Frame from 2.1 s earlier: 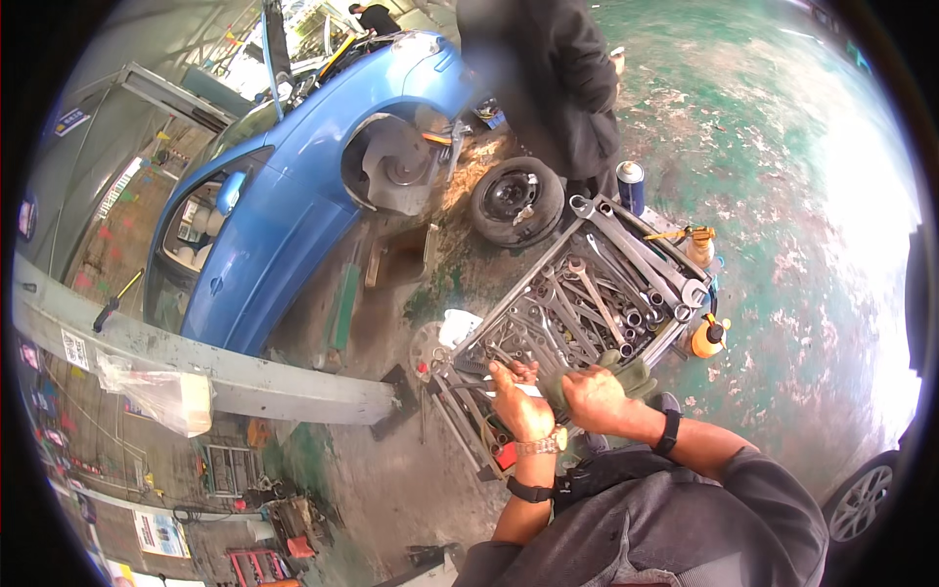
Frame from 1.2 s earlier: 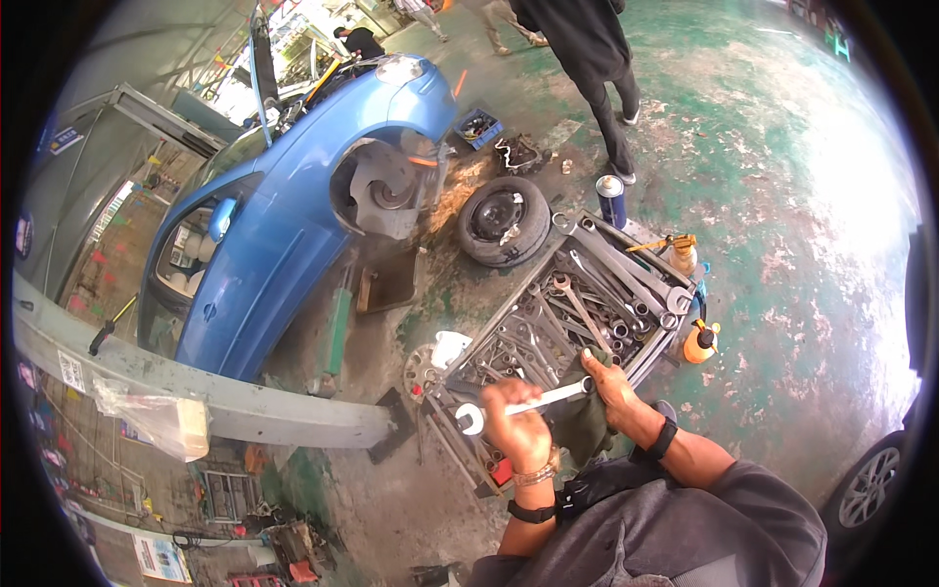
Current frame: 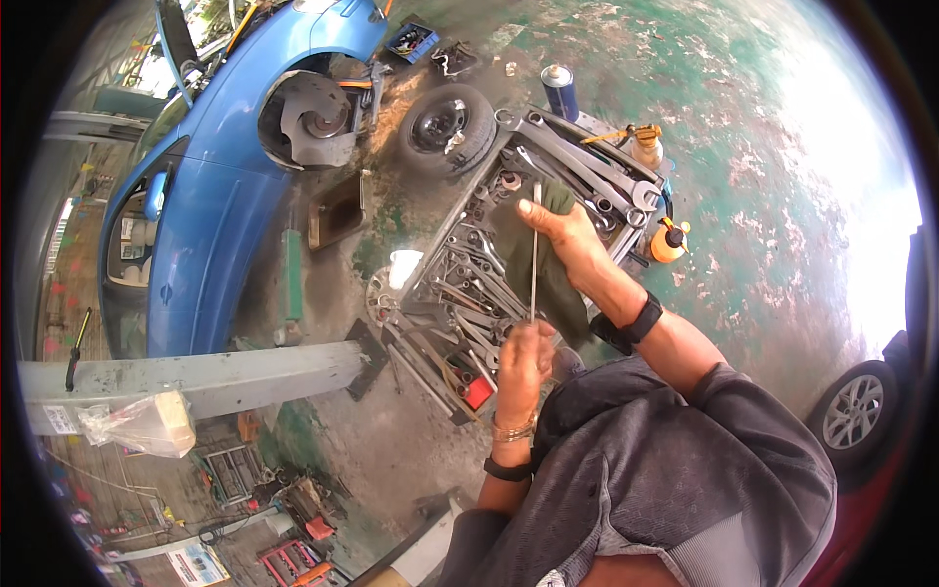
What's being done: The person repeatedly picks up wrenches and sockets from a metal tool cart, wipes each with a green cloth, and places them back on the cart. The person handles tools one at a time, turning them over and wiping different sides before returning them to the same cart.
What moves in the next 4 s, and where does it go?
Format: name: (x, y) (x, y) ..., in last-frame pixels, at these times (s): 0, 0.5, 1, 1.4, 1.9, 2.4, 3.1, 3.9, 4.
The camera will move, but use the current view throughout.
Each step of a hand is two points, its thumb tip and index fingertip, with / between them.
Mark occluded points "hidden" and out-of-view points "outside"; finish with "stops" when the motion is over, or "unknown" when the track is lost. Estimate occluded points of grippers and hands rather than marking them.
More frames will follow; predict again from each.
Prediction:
green cloth: (537, 261) (525, 277) (545, 248) (557, 247) (538, 264) (523, 286) (682, 283) (659, 306) (659, 306)
silver combination wrench: (534, 264) (519, 254) (534, 274) (548, 284) (547, 278) (456, 318) (452, 334) hidden hidden
left hand: (527, 324)/(546, 335) (524, 317)/(523, 314) (542, 328)/(538, 320) (551, 344)/(543, 335) (546, 316)/(560, 324) (445, 304)/(451, 305) (435, 319)/(438, 318) (528, 315)/(525, 326) (524, 314)/(523, 324)
right hand: (522, 205)/(520, 207) (511, 278)/(509, 269) (512, 260)/(524, 241) (529, 232)/(546, 216) (541, 211)/(535, 220) (520, 300)/(518, 304) (700, 243)/(684, 232) (670, 269)/(660, 261) (668, 269)/(658, 262)

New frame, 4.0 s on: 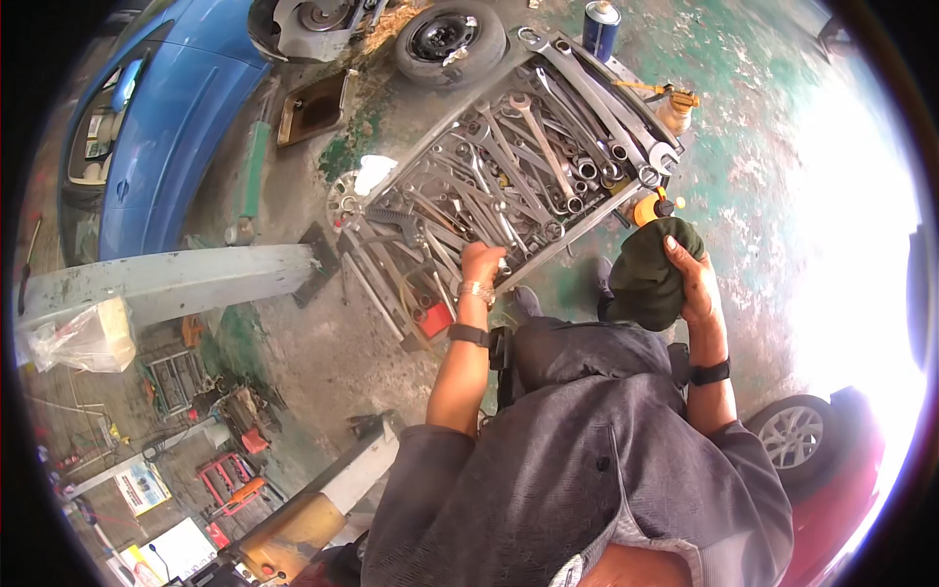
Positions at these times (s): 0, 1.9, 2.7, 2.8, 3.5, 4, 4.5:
green cloth: (653, 273) (579, 225) (576, 270) (571, 260) (637, 267) (620, 261) (598, 251)
silver combination wrench: (484, 238) (601, 196) (524, 255) (524, 244) hidden hidden hidden
left hand: (498, 244)/(495, 255) (577, 263)/(581, 276) (478, 205)/(495, 217) (490, 207)/(504, 215) (471, 210)/(469, 215) (484, 224)/(482, 235) (493, 249)/(498, 254)
right hand: (673, 239)/(662, 228) (588, 212)/(582, 192) (564, 296)/(558, 270) (555, 282)/(548, 252) (639, 242)/(636, 227) (612, 240)/(610, 224) (607, 216)/(597, 214)

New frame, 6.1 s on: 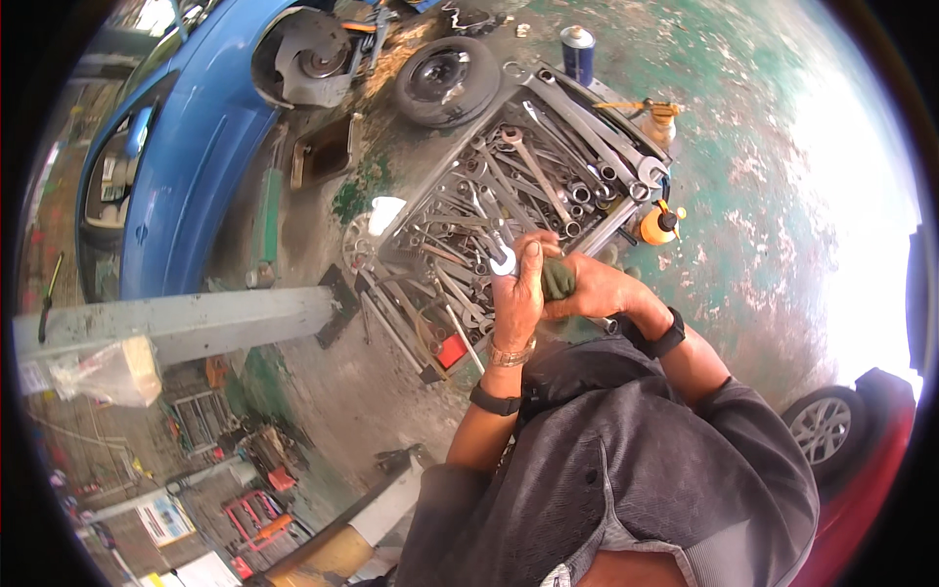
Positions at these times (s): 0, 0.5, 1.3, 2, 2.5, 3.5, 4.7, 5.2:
green cloth: (556, 282) (571, 283) (632, 279) (614, 277) (529, 269) (609, 226) (640, 270) (636, 269)
silver combination wrench: (537, 273) (503, 258) hidden hidden hidden hidden hidden hidden
slim silver wrench: hidden hidden (459, 256) (434, 238) (477, 254) (520, 292) hidden hidden
left hand: (533, 245)/(555, 249) (494, 236)/(510, 245) (464, 252)/(463, 257) (454, 239)/(454, 247) (501, 260)/(505, 271) (518, 314)/(519, 305) (469, 297)/(465, 303) (471, 297)/(468, 306)
right hand: (547, 317)/(548, 296) (558, 293)/(555, 266) (633, 260)/(630, 248) (627, 234)/(617, 229) (516, 282)/(512, 261) (640, 160)/(635, 149) (659, 220)/(656, 213) (648, 231)/(654, 212)

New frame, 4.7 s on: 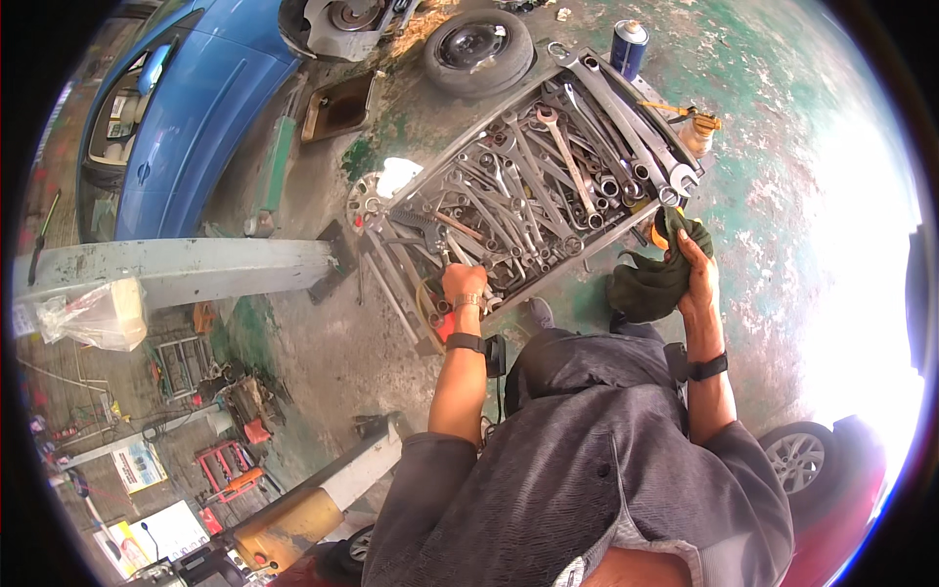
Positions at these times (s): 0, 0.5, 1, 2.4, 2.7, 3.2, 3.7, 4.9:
green cloth: (657, 274) (651, 273) (641, 274) (599, 194) (587, 210) (601, 167) (580, 204) (615, 267)
silver combination wrench: hidden hidden (463, 266) (583, 223) (577, 258) (570, 237) (580, 196) (498, 228)
left hand: (475, 272)/(470, 278) (477, 273)/(473, 281) (474, 260)/(471, 272) (566, 284)/(571, 239) (549, 292)/(571, 274) (533, 293)/(546, 254) (556, 255)/(557, 252) (495, 216)/(497, 216)
right hand: (685, 229)/(682, 221) (671, 238)/(678, 219) (659, 238)/(661, 225) (580, 156)/(586, 152) (603, 208)/(572, 194) (586, 166)/(595, 151) (567, 213)/(561, 195) (610, 252)/(606, 241)

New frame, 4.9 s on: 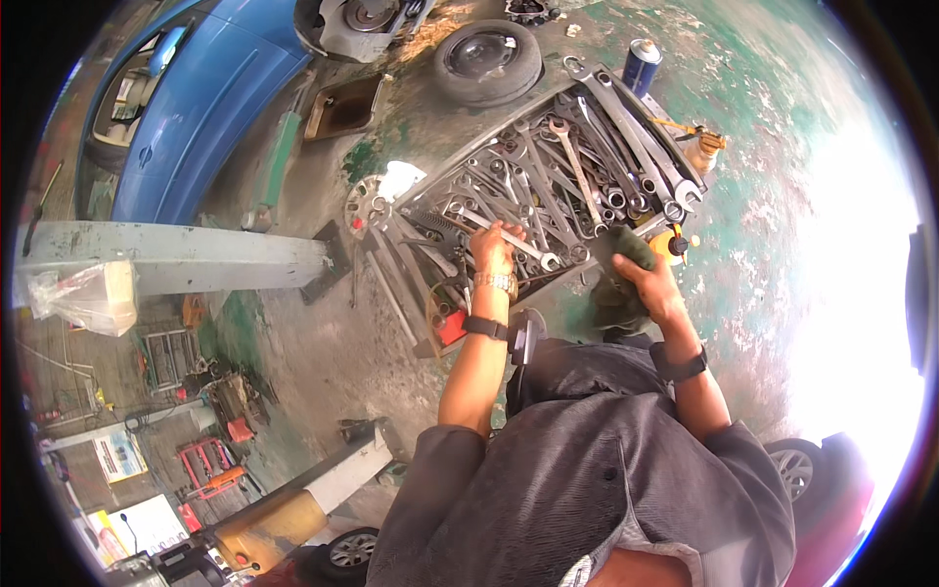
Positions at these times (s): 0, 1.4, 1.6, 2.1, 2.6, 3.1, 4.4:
green cloth: (619, 276) (659, 286) (667, 289) (638, 285) (635, 289) (606, 286) (493, 215)
long-nozzle air spray gun with hose: (448, 257) (544, 211) (555, 204) (545, 201) stops
large silver combination wrench: hidden (432, 256) (432, 256) (435, 253) (430, 247) (429, 225) (508, 243)
left hand: (501, 222)/(502, 223) (558, 206)/(539, 218) (563, 204)/(544, 199) (464, 267)/(444, 269) (452, 259)/(454, 252) (471, 286)/(474, 263) (496, 348)/(501, 331)
right hand: (616, 261)/(611, 251) (671, 258)/(666, 246) (679, 263)/(676, 250) (648, 257)/(645, 244) (644, 255)/(639, 243) (687, 200)/(649, 194) (502, 185)/(494, 166)

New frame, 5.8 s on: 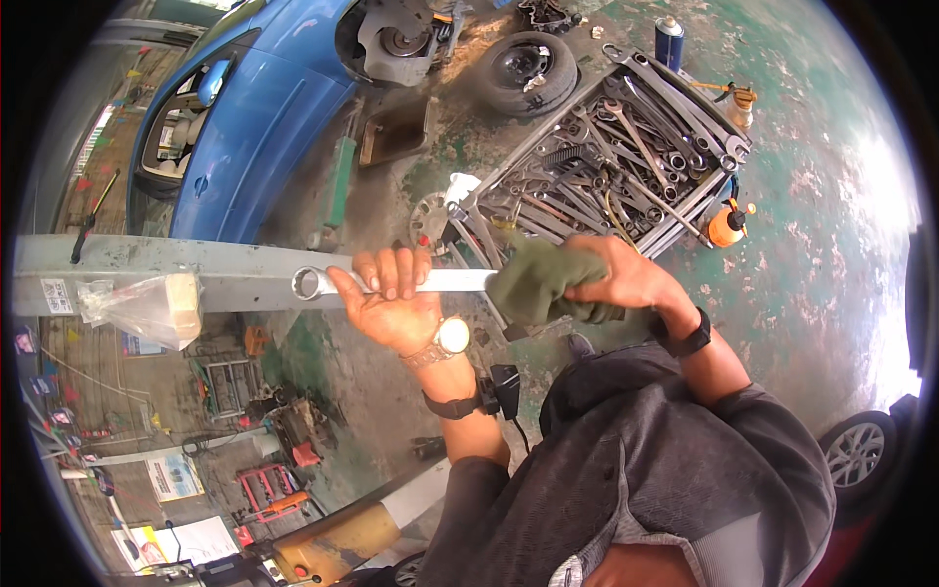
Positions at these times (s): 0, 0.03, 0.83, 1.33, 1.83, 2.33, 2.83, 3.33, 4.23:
green cloth: (546, 282) (549, 275) (574, 260) (534, 187) (487, 206) (506, 256) (525, 260) (493, 243) (475, 211)
large silver combination wrench: (433, 280) (433, 279) (407, 262) (455, 238) (423, 246) (401, 258) (400, 277) (409, 272) (443, 179)
left hand: (325, 272)/(373, 291) (321, 274)/(371, 290) (446, 238)/(492, 259) (515, 270)/(527, 304) (437, 230)/(455, 269) (385, 239)/(408, 259) (365, 258)/(396, 272) (372, 258)/(402, 271) (507, 253)/(509, 252)
right hand: (573, 294)/(560, 268) (574, 286)/(562, 265) (572, 226)/(562, 226) (537, 183)/(530, 168) (476, 204)/(467, 188) (502, 270)/(492, 234) (512, 258)/(500, 224) (505, 261)/(497, 237) (475, 240)/(485, 202)

